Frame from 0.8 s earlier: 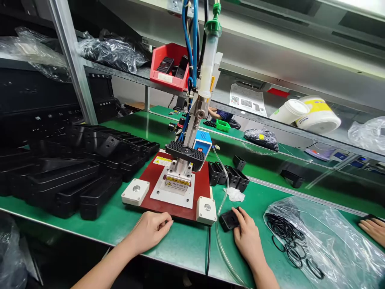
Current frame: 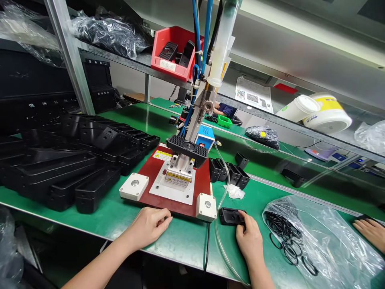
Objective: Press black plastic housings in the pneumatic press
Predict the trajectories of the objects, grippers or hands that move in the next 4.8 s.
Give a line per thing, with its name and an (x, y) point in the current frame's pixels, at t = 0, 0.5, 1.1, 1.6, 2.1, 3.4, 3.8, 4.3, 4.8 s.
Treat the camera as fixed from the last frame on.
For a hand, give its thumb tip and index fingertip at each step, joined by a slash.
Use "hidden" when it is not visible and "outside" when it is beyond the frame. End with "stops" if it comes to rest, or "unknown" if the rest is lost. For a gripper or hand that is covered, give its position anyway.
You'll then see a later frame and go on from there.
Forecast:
right hand: (242, 225)/(238, 212) (242, 225)/(238, 212) (242, 225)/(238, 212) (242, 225)/(238, 212) (243, 225)/(238, 213) (243, 225)/(238, 212) (243, 225)/(238, 212) (242, 224)/(239, 213) (231, 221)/(236, 212)

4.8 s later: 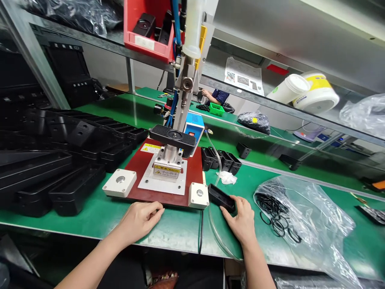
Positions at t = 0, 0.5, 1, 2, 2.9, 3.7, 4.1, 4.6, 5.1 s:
black ribbed plastic housing: (221, 198) (226, 198) (232, 197) (193, 201) (245, 193) (239, 191) (234, 190) (231, 190) (230, 190)
left hand: (161, 210)/(160, 215) (162, 210)/(160, 215) (130, 196)/(129, 191) (128, 186)/(125, 182) (130, 186)/(125, 176) stops
right hand: (224, 206)/(230, 197) (225, 205)/(232, 202) (229, 205)/(234, 200) (194, 212)/(200, 196) (248, 194)/(242, 194) (241, 192)/(236, 194) (233, 193)/(232, 194) (230, 193)/(231, 194) (229, 194)/(230, 193)

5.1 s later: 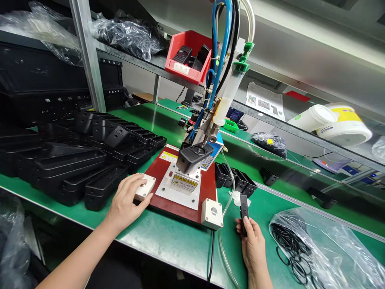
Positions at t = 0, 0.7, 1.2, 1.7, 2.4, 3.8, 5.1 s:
black ribbed plastic housing: (244, 214) (240, 212) (238, 211) (237, 211) (234, 208) (202, 147) (202, 150)
left hand: (148, 192)/(148, 182) (148, 192)/(148, 182) (148, 192)/(148, 182) (148, 192)/(148, 182) (143, 196)/(139, 188) (196, 136)/(196, 136) (190, 136)/(193, 136)
right hand: (244, 218)/(244, 218) (240, 218)/(241, 216) (238, 218)/(241, 216) (237, 217)/(240, 215) (229, 219)/(240, 208) (209, 150)/(207, 140) (221, 147)/(213, 141)

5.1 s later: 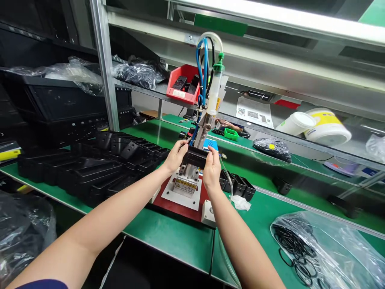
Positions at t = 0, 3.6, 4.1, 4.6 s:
black ribbed plastic housing: (197, 156) outside outside (61, 229)
left hand: (187, 145)/(190, 145) outside outside outside/(12, 264)

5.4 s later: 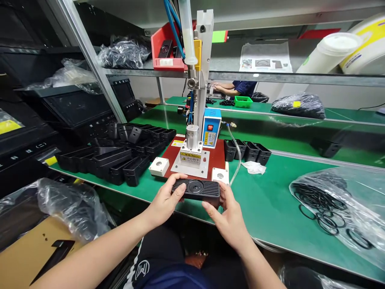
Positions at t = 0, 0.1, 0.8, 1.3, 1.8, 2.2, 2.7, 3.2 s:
black ribbed plastic housing: (196, 190) (196, 185) (198, 127) (195, 127) (195, 127) (197, 127) (196, 127) (198, 131)
left hand: (184, 185)/(187, 178) (185, 179)/(186, 171) (184, 115)/(187, 119) (180, 115)/(186, 119) (179, 117)/(184, 119) (181, 116)/(185, 118) (181, 115)/(187, 121) (180, 121)/(186, 121)
right hand: (205, 202)/(212, 181) (205, 197)/(212, 174) (202, 129)/(202, 123) (196, 128)/(197, 123) (198, 131)/(198, 123) (198, 131)/(200, 125) (198, 126)/(199, 124) (200, 135)/(201, 127)

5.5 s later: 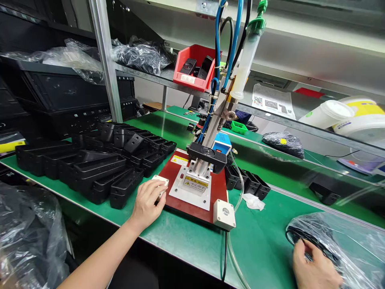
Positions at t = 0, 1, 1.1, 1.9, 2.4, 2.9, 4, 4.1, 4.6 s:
black rubber O-ring: (293, 237) (278, 236) stops
right hand: (300, 242)/(301, 239) (281, 238)/(283, 236) stops

